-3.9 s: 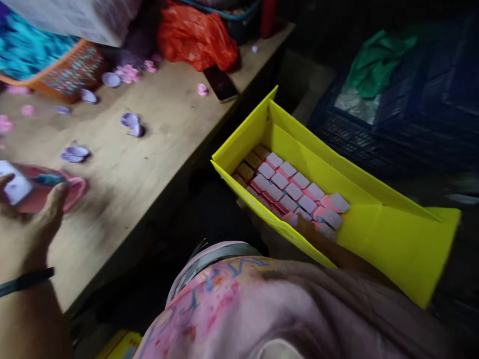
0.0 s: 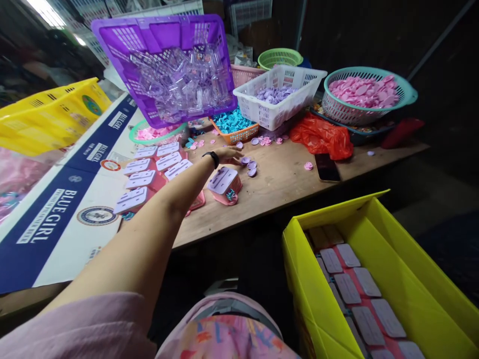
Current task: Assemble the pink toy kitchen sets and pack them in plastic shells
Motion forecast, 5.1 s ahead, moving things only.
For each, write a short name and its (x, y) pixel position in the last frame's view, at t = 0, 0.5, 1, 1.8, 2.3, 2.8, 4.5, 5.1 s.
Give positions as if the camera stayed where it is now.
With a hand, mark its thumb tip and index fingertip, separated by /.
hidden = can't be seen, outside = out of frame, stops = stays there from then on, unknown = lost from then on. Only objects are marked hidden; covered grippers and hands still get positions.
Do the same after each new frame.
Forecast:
pink toy kitchen with lilac base: (225, 184) (226, 184) (205, 148) (205, 144) stops
pink toy kitchen with lilac base: hidden hidden (416, 302) (258, 190) (218, 162) (213, 160) (214, 152) (214, 152)
pink toy kitchen with lilac base: hidden hidden hidden hidden hidden (407, 275) hidden (214, 173)
left hand: (244, 157)/(243, 153) (231, 188)/(229, 166) (257, 159)/(259, 137) unknown

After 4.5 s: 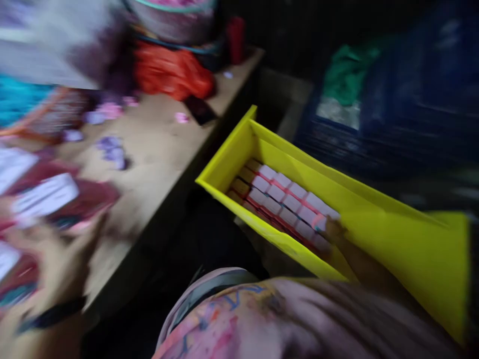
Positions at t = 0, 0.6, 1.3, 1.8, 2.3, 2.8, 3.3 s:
pink toy kitchen with lilac base: (16, 170) (16, 170) (16, 170) (19, 180) (6, 183) stops
pink toy kitchen with lilac base: hidden hidden (76, 240) (76, 240) (76, 240) (48, 237) (49, 222)

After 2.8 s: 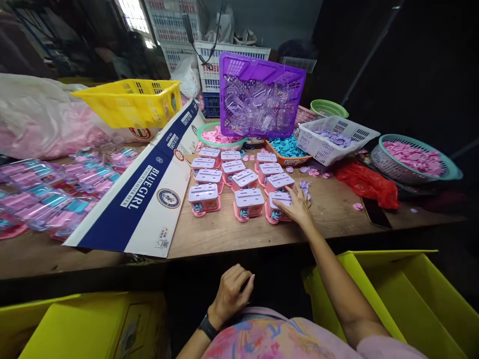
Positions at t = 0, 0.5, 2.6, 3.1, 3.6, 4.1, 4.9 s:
pink toy kitchen with lilac base: (245, 181) (243, 181) (239, 193) stops
handful of small pink plastic parts: hidden hidden hidden hidden hidden (209, 136) (231, 148)
left hand: (250, 277)/(254, 283) (217, 204)/(215, 189) unknown
right hand: (274, 202)/(284, 188) (238, 186)/(244, 176) (207, 144)/(206, 136) (208, 147)/(205, 134) (206, 144)/(207, 134) (209, 142)/(209, 137) (227, 152)/(226, 148)

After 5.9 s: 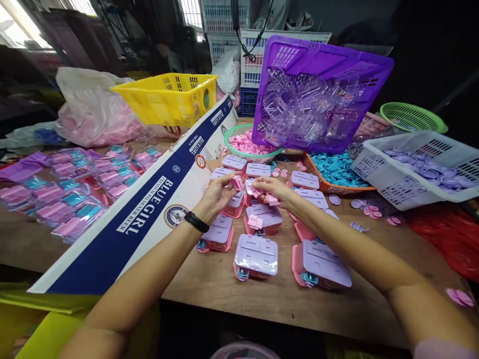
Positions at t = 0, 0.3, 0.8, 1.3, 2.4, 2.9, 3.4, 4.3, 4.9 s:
handful of small pink plastic parts: (257, 190) (252, 187) (243, 171) (254, 168) hidden hidden (231, 167) (223, 172) (221, 170)
small pink plastic clip: (237, 182) (234, 173) (234, 167) hidden (222, 161) (222, 160) hidden hidden hidden
small pink plastic clip: hidden hidden hidden hidden hidden hidden (222, 166) (211, 167) (210, 172)
left hand: (236, 176)/(237, 172) (237, 167)/(238, 162) (240, 161)/(240, 155) (242, 167)/(236, 155) (224, 161)/(221, 163) unknown

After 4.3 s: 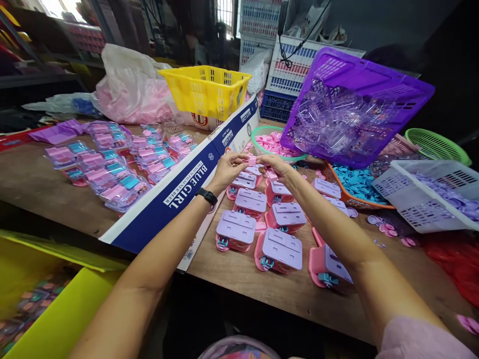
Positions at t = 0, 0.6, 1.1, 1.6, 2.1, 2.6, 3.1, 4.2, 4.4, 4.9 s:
handful of small pink plastic parts: (260, 166) (250, 164) (249, 164) (265, 176) (267, 186) (254, 184) hidden (252, 210) (251, 204) hidden
small pink plastic clip: (251, 160) (240, 165) (239, 168) (239, 170) (240, 172) stops
small pink plastic clip: hidden hidden hidden (254, 178) (251, 179) (246, 186) (245, 190) hidden hidden hidden
small pink plastic clip: hidden hidden hidden hidden hidden hidden hidden (242, 199) (240, 197) (236, 207)
left hand: (250, 165)/(249, 160) (237, 169)/(237, 166) (239, 170)/(232, 169) (256, 182)/(253, 180) (257, 184)/(250, 181) (246, 182)/(240, 188) (248, 189)/(237, 188) (245, 210)/(236, 203) (235, 209)/(233, 208) (235, 209)/(232, 210)
right hand: (253, 163)/(257, 164) (243, 169)/(243, 171) (241, 170)/(241, 171) (260, 156)/(252, 178) (259, 177)/(257, 188) (251, 185)/(254, 191) (249, 188)/(248, 192) (244, 211)/(243, 209) (240, 205)/(244, 210) (239, 208)/(243, 216)

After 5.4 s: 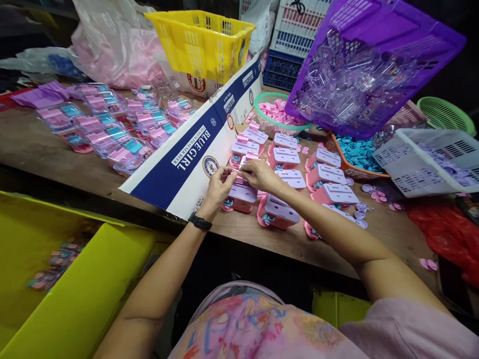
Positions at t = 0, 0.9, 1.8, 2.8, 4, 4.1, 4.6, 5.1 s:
small pink plastic clip: (236, 175) (232, 177) hidden (222, 178) stops
small pink plastic clip: (262, 194) hidden hidden (285, 128) (286, 132) (286, 131) hidden hidden
left hand: (238, 172)/(235, 172) (236, 176)/(230, 175) (245, 162)/(247, 154) (269, 137)/(280, 134) (275, 138)/(283, 139) (274, 139)/(283, 138) (255, 132)/(261, 132) (251, 136)/(254, 134)
right hand: (238, 173)/(244, 181) (238, 174)/(239, 181) (253, 191)/(251, 192) (289, 130)/(288, 135) (285, 131)/(285, 138) (287, 132)/(286, 138) (263, 110)/(263, 99) (260, 113)/(257, 105)

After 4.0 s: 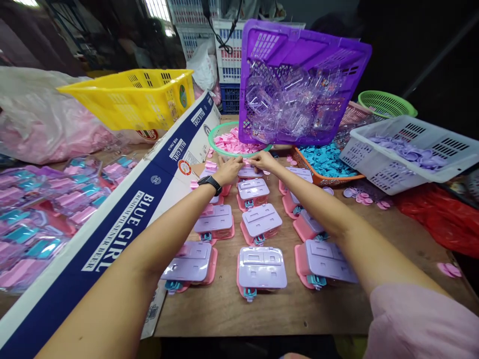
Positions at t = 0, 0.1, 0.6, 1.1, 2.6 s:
handful of small pink plastic parts: hidden hidden (219, 140) (219, 140) (268, 182)
left hand: (236, 174)/(246, 171) (235, 175)/(245, 170) (202, 185)/(213, 179) (202, 188)/(207, 182) (252, 182)/(247, 181)
right hand: (246, 162)/(249, 168) (248, 162)/(250, 167) (220, 145)/(216, 134) (218, 147)/(214, 140) (266, 180)/(263, 176)

